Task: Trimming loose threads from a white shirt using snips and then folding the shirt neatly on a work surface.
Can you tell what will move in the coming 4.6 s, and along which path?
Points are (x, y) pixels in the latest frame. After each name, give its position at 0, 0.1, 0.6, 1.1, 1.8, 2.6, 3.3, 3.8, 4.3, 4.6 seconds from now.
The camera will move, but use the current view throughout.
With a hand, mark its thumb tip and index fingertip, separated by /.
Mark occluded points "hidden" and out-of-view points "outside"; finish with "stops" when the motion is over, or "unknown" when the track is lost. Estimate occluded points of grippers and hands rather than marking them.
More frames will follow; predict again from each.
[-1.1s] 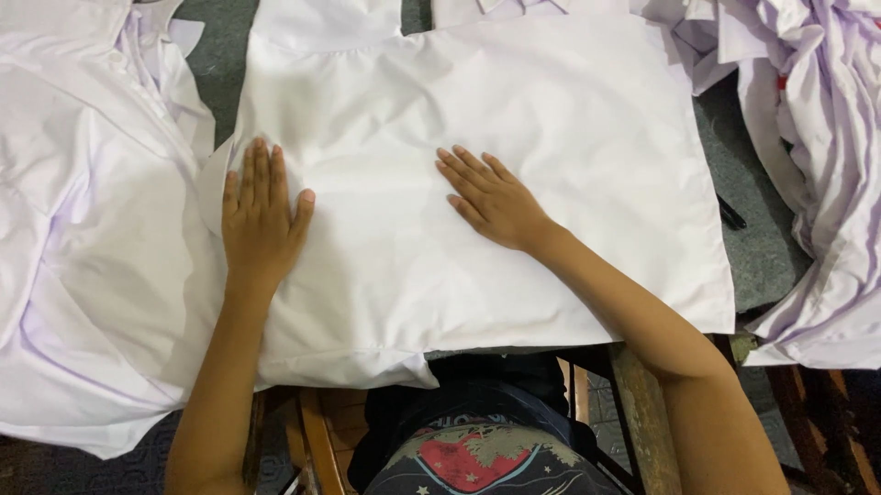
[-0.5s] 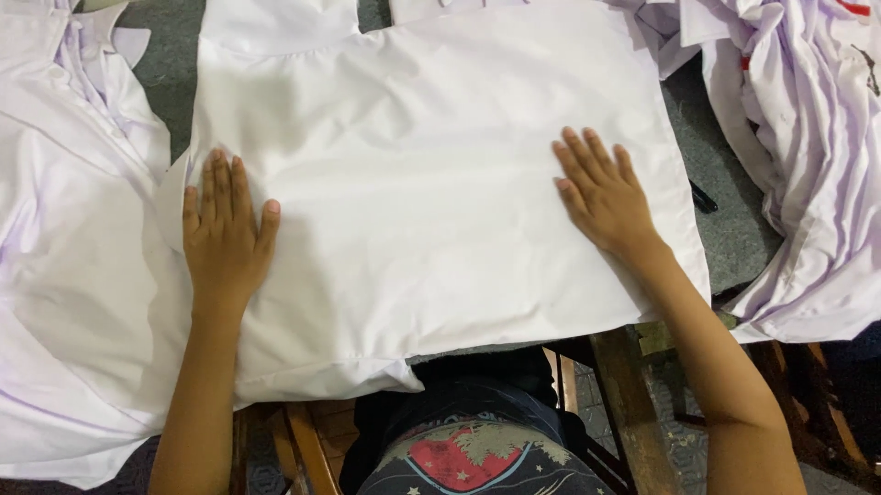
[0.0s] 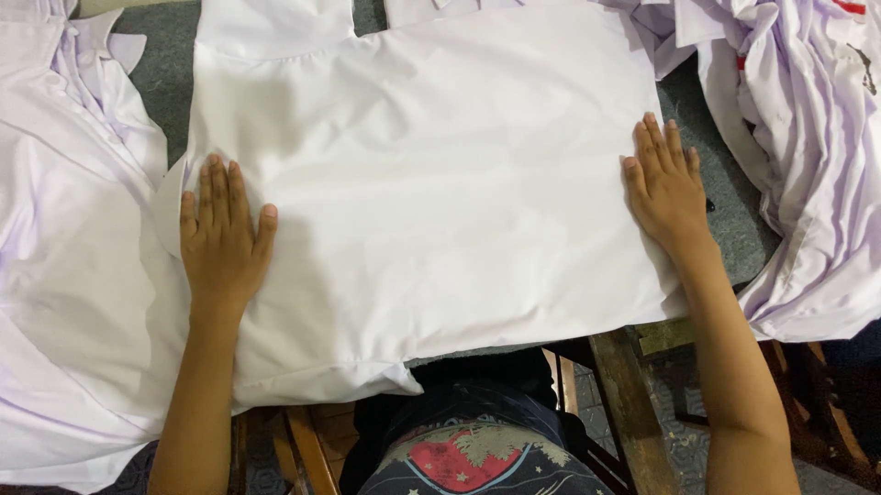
white short-sleeved shirt: (428, 191) (428, 191) (428, 191) (428, 191) (428, 191) (427, 190) (437, 190) (444, 183) (439, 185) (427, 183)
left hand: (275, 208)/(233, 166) (275, 208)/(234, 167) (275, 208)/(243, 161) (347, 264)/(348, 221) (307, 325)/(305, 278) (216, 378)/(242, 349) (201, 381)/(248, 344) (397, 307)/(410, 267) (390, 298)/(404, 253) (394, 301)/(407, 255)
right hand: (626, 157)/(640, 128) (628, 156)/(641, 128) (618, 158)/(623, 124) (511, 224)/(498, 188) (652, 223)/(648, 185) (715, 302)/(680, 266) (726, 296)/(697, 275) (699, 296)/(695, 299) (703, 298)/(706, 299) (686, 276)/(685, 250)

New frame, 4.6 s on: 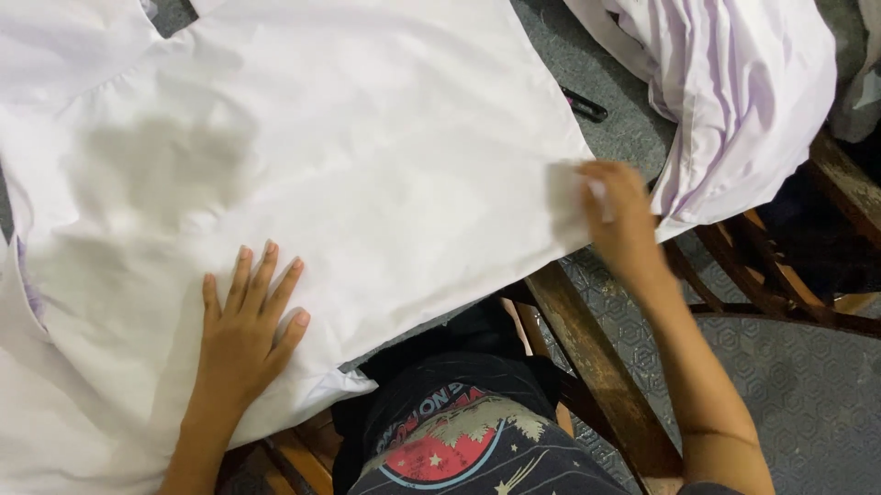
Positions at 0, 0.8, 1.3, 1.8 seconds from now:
left hand: (302, 315)/(299, 264) (348, 264)/(342, 211) (387, 133)/(376, 76) (386, 133)/(368, 73)
right hand: (587, 196)/(577, 171) (464, 144)/(461, 101) (478, 68)/(470, 15) (495, 204)/(480, 157)

